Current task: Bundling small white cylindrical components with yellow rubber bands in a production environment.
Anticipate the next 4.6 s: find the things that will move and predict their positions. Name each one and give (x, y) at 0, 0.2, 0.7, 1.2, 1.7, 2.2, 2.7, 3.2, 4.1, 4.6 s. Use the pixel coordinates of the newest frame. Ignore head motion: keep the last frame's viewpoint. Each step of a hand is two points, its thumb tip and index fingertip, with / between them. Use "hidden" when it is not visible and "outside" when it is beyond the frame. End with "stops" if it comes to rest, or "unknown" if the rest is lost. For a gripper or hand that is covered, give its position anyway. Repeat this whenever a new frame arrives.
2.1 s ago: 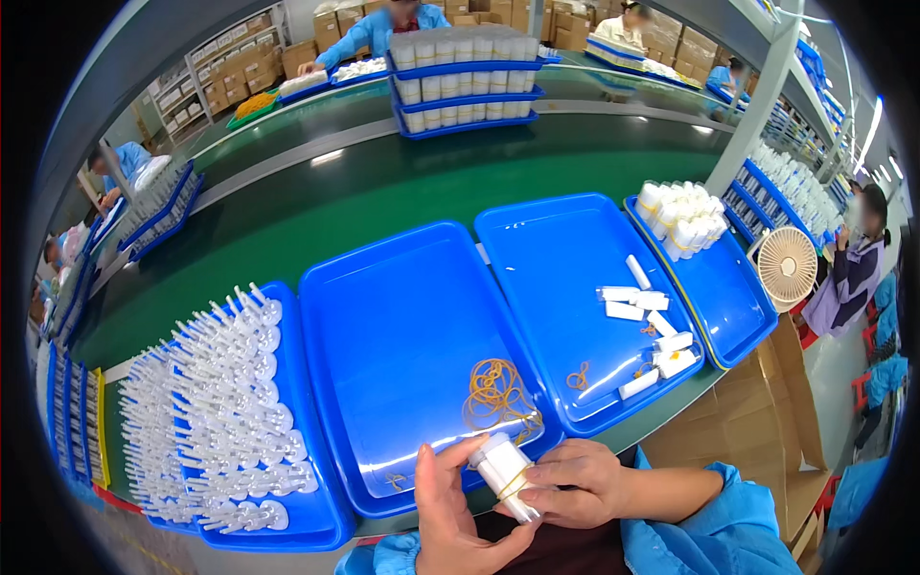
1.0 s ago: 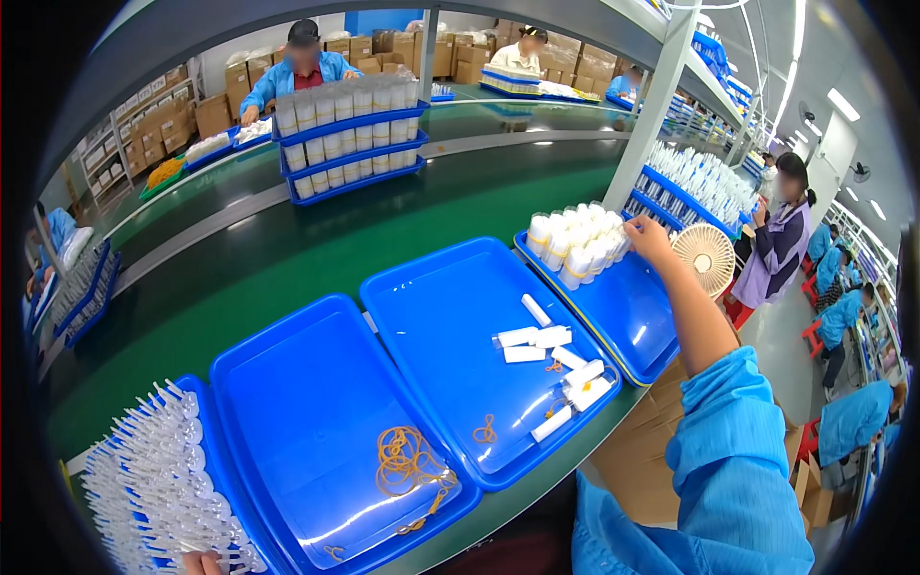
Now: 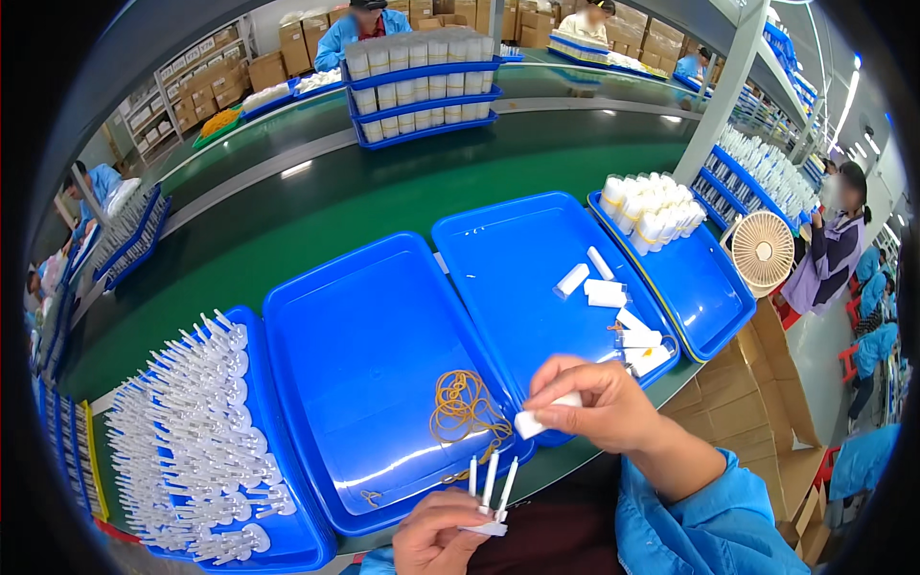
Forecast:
clear pronged holder for white components: (486, 510) (496, 507) (494, 506) (501, 524) (493, 513) (501, 506) (501, 507) (511, 523) (495, 505) (500, 505)
white plastic component: (548, 414) (538, 427) (536, 437) (531, 504) (510, 484) (529, 492) (526, 496) (542, 519) (504, 484) hidden
white plastic component: (607, 299) (607, 299) (607, 299) (607, 299) (601, 299) (545, 421) (537, 439) (537, 502) (520, 484) (527, 487)
white plastic component: (572, 280) (572, 280) (572, 280) (572, 280) (572, 280) (572, 280) (572, 280) (572, 280) (525, 393) (523, 422)
left hand: (485, 528)/(478, 516) (493, 526)/(491, 519) (491, 517)/(492, 509) (506, 528)/(491, 515) (489, 530)/(478, 512) (501, 527)/(503, 525) (499, 526)/(507, 523) (516, 531)/(499, 512) (496, 520)/(496, 516) (497, 518)/(502, 516)
right hand: (540, 420)/(526, 408) (536, 425)/(513, 395) (531, 444)/(537, 427) (525, 513)/(523, 493) (605, 311)/(603, 297) (539, 429)/(524, 410) (534, 451)/(534, 431) (532, 517)/(529, 497) (516, 412)/(507, 328) (524, 430)/(507, 404)

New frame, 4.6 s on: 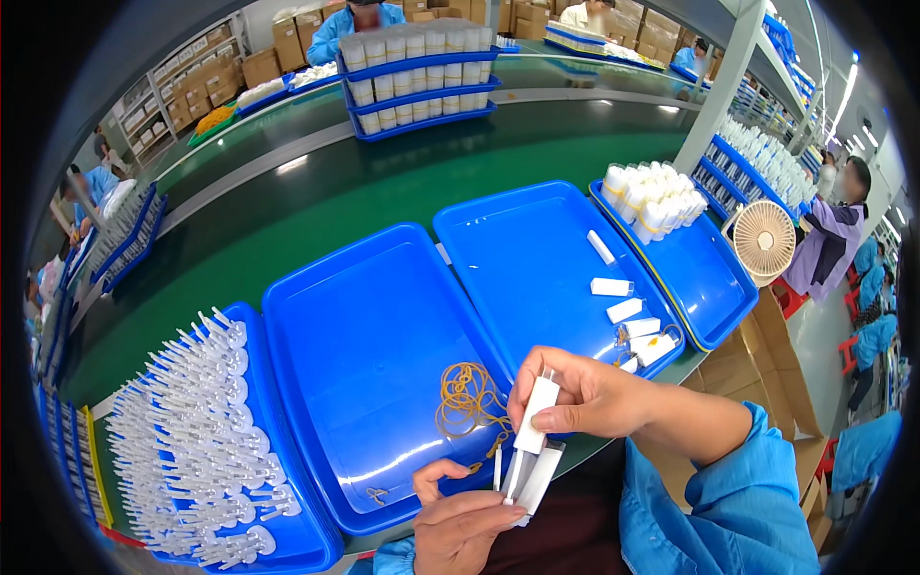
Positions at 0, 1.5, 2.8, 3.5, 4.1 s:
clear pronged holder for white components: (510, 499) (499, 498) (529, 526) outside (416, 529)
white plastic component: (539, 480) (518, 469) hidden hidden hidden
white plastic component: (536, 414) (481, 467) (513, 492) hidden hidden
white plastic component: (624, 309) (566, 328) (543, 489) hidden hidden
left hand: (508, 512)/(513, 510) (505, 511)/(499, 505) (529, 545)/(506, 535) outside/(537, 486) (486, 532)/(460, 511)
right hand: (534, 423)/(516, 396) (572, 342)/(558, 316) (539, 493)/(533, 478) outside (495, 403)/(486, 390)

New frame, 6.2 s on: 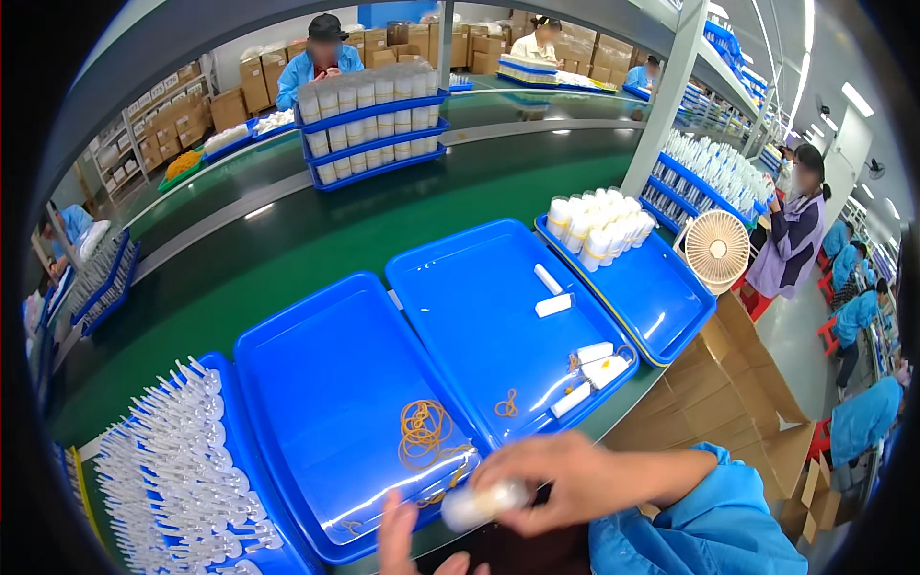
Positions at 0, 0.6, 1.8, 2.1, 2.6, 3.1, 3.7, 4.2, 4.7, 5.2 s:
clear pronged holder for white components: (482, 505) (613, 260) (607, 267) stops
clear pronged holder for white components: hidden hidden (450, 539) (462, 534) (467, 534) (479, 543) (464, 540) (489, 528) (492, 535) (497, 551)
white plastic component: (553, 305) (553, 305) (473, 444) (470, 449) (486, 466) (502, 524) (479, 509) (518, 511) (521, 520) (504, 518)
white plastic component: (594, 352) (594, 352) (594, 352) (594, 352) (594, 352) (594, 352) (571, 339) (505, 448) (520, 470) (516, 529)
left hand: (472, 566)/(458, 545) (279, 561)/(265, 546) (455, 560)/(447, 554) (461, 552)/(463, 546) (462, 547)/(467, 544) (481, 552)/(465, 540) (478, 555)/(469, 546) (487, 549)/(494, 547) (486, 554)/(499, 556) (501, 560)/(484, 545)
right hand: (508, 515)/(474, 482) (610, 271)/(623, 244) (471, 448)/(454, 406) (471, 439)/(443, 410) (487, 465)/(485, 452) (505, 534)/(497, 522) (576, 350)/(568, 329) (505, 449)/(467, 402) (516, 466)/(506, 458) (514, 534)/(505, 522)

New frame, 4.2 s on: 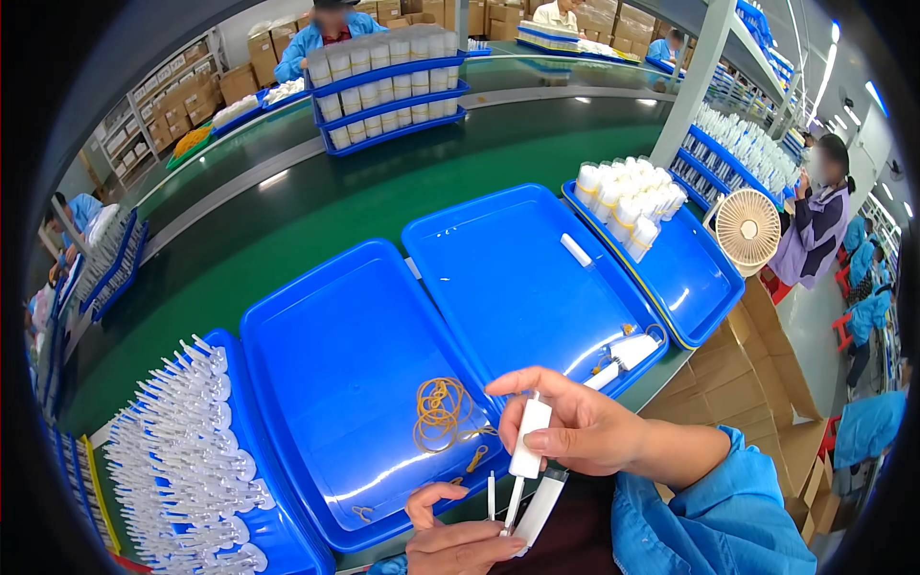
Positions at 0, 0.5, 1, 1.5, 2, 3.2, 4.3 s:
clear pronged holder for white components: (507, 522) (510, 528) (514, 544) (477, 525) (503, 522) (505, 543) (490, 526)
white plastic component: (540, 507) (545, 515) (527, 512) (508, 508) hidden hidden hidden
white plastic component: (530, 437) (543, 464) (536, 524) (495, 496) (535, 505) (537, 537) (507, 510)
white plastic component: (602, 377) (602, 377) (602, 377) (587, 376) (536, 446) (524, 521) (457, 498)
white plastic component: (575, 249) (575, 249) (575, 249) (575, 249) (575, 249) (575, 249) (498, 453)
left hand: (504, 543)/(512, 542) (502, 548)/(516, 551) (517, 553)/(501, 538) (491, 541)/(471, 528) (502, 538)/(506, 538) (512, 552)/(487, 526) (495, 551)/(490, 544)
right hand: (531, 440)/(490, 385) (542, 459)/(531, 448) (534, 529)/(525, 516) (585, 385)/(583, 373) (534, 465)/(505, 430) (527, 539)/(522, 523) (515, 445)/(487, 434)

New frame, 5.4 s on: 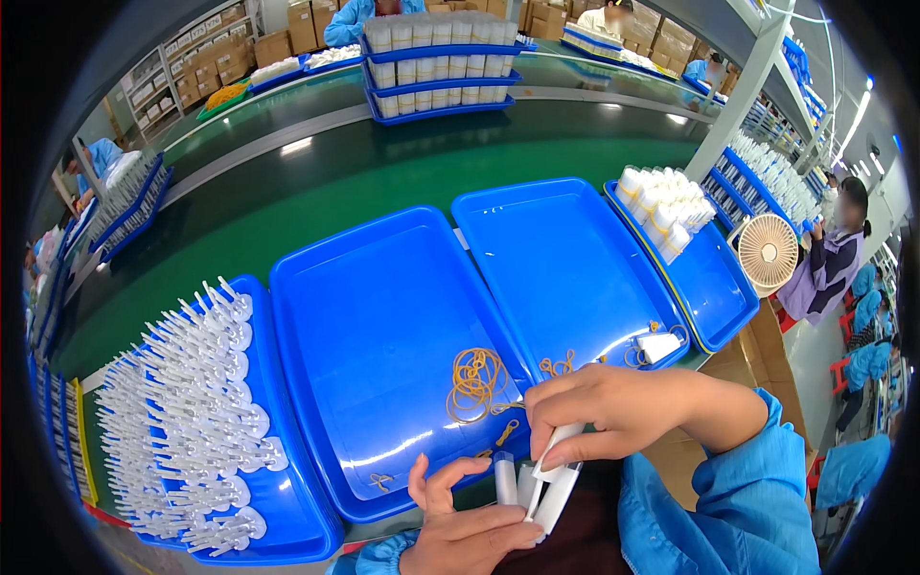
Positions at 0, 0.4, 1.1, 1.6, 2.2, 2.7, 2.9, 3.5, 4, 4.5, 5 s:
clear pronged holder for white components: (529, 510) (532, 513) (526, 500) (489, 533) (414, 512) (418, 507) (427, 565) (418, 510) (488, 560) (418, 543) (392, 505)
white plastic component: (558, 448) (557, 466) (542, 481) hidden hidden hidden hidden hidden hidden hidden hidden
yellow rubber band: hidden hidden hidden hidden hidden (465, 453) (490, 469) (505, 522) (548, 303) (558, 167) (539, 127)
left hand: (520, 540)/(528, 535) (535, 533)/(514, 512) (526, 519)/(503, 504) outside/(515, 480) (466, 507)/(448, 494) (480, 535)/(461, 506) outside/(487, 569) (478, 516)/(346, 420) (511, 572)/(471, 468) (483, 544)/(431, 462) (454, 501)/(424, 487)
right hand: (556, 471)/(543, 463) (550, 484)/(546, 475) (534, 499)/(524, 492) (537, 574)/(507, 563) (446, 401)/(446, 391) (476, 452)/(473, 443) (498, 424)/(512, 426) (598, 471)/(570, 480) (519, 551)/(456, 494) (581, 181)/(582, 163) (464, 409)/(466, 401)

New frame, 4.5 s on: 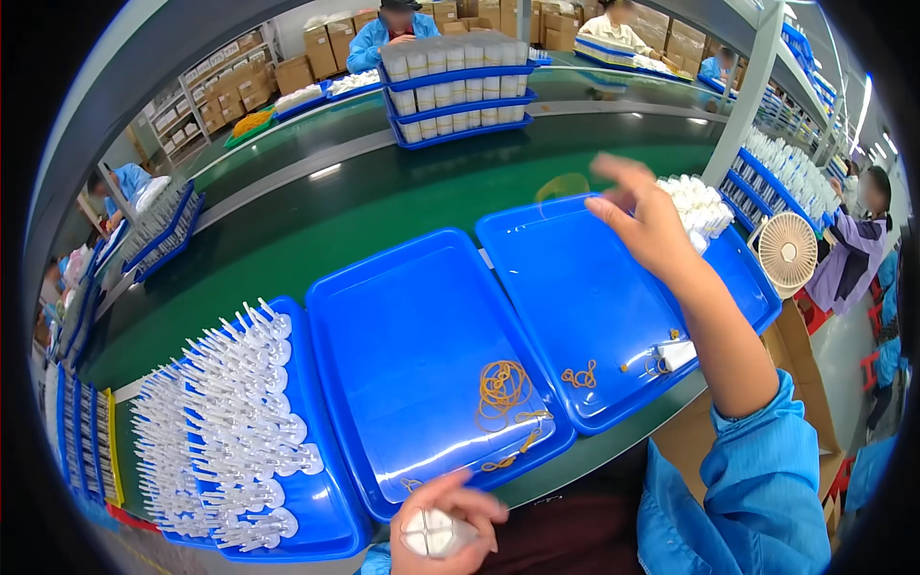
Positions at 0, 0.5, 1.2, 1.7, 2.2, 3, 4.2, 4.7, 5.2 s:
clear pronged holder for white components: (436, 533) (418, 506) (414, 562) (491, 497) (493, 510) (742, 235) (698, 246) stops
pair of white plastic components: (677, 355) (677, 355) (677, 355) (677, 355) (677, 355) (677, 355) (611, 325) (579, 316) (579, 316)
yellow rubber band: (562, 191) (623, 143) stops
yellow rubber band: hidden hidden (523, 562) (489, 552) (523, 505) (735, 234) hidden hidden hidden
large open cardboard box: (769, 395) (769, 395) (769, 395) (769, 395) (769, 395) (769, 395) (769, 395) (773, 410) (780, 412)
left hand: (500, 543)/(453, 465) (476, 503)/(448, 489) outside (515, 497)/(412, 418) (516, 493)/(409, 466) (343, 510)/(329, 481) (304, 488)/(282, 464) unknown
right hand: (590, 200)/(590, 182) (490, 419)/(491, 411) (584, 518)/(606, 530) outside (524, 524)/(463, 489) (740, 235)/(755, 213) (636, 341)/(640, 287) (766, 431)/(784, 409) (747, 464)/(752, 462)

